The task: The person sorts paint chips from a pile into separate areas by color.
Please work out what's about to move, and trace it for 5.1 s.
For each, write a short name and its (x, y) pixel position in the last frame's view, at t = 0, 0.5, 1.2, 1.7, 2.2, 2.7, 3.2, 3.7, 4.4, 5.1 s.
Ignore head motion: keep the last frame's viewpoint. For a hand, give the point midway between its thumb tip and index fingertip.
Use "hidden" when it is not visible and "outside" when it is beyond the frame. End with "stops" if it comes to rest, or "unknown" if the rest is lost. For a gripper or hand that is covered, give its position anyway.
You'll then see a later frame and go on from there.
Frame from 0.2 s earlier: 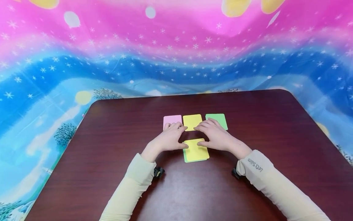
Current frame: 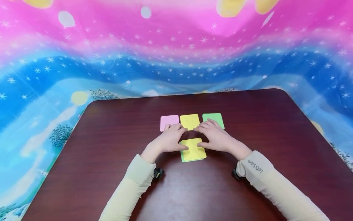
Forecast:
yellow paint chip: (194, 149) (194, 149) (193, 149) (193, 146) (192, 138) (190, 126) (191, 119) stops
left hand: (190, 140) (190, 145) (190, 153) (189, 149) (189, 140) (187, 128) (187, 123) (188, 124) (188, 125) (187, 144)
right hand: (198, 139) (199, 143) (199, 149) (199, 147) (199, 139) (197, 127) (195, 120) (195, 120) (197, 123) (199, 139)

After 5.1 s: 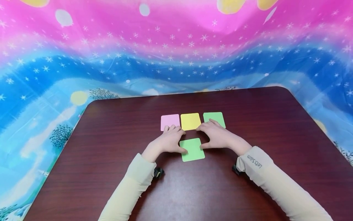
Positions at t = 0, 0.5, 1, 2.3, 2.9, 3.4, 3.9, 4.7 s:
green paint chip: (192, 150) (192, 150) (193, 149) (193, 151) (198, 147) (206, 138) (212, 129) (216, 120)
left hand: (188, 144) (188, 153) (189, 152) (190, 153) (193, 148) (201, 140) (207, 132) (210, 124)
right hand: (200, 139) (200, 149) (200, 150) (201, 151) (204, 146) (211, 138) (217, 129) (220, 121)

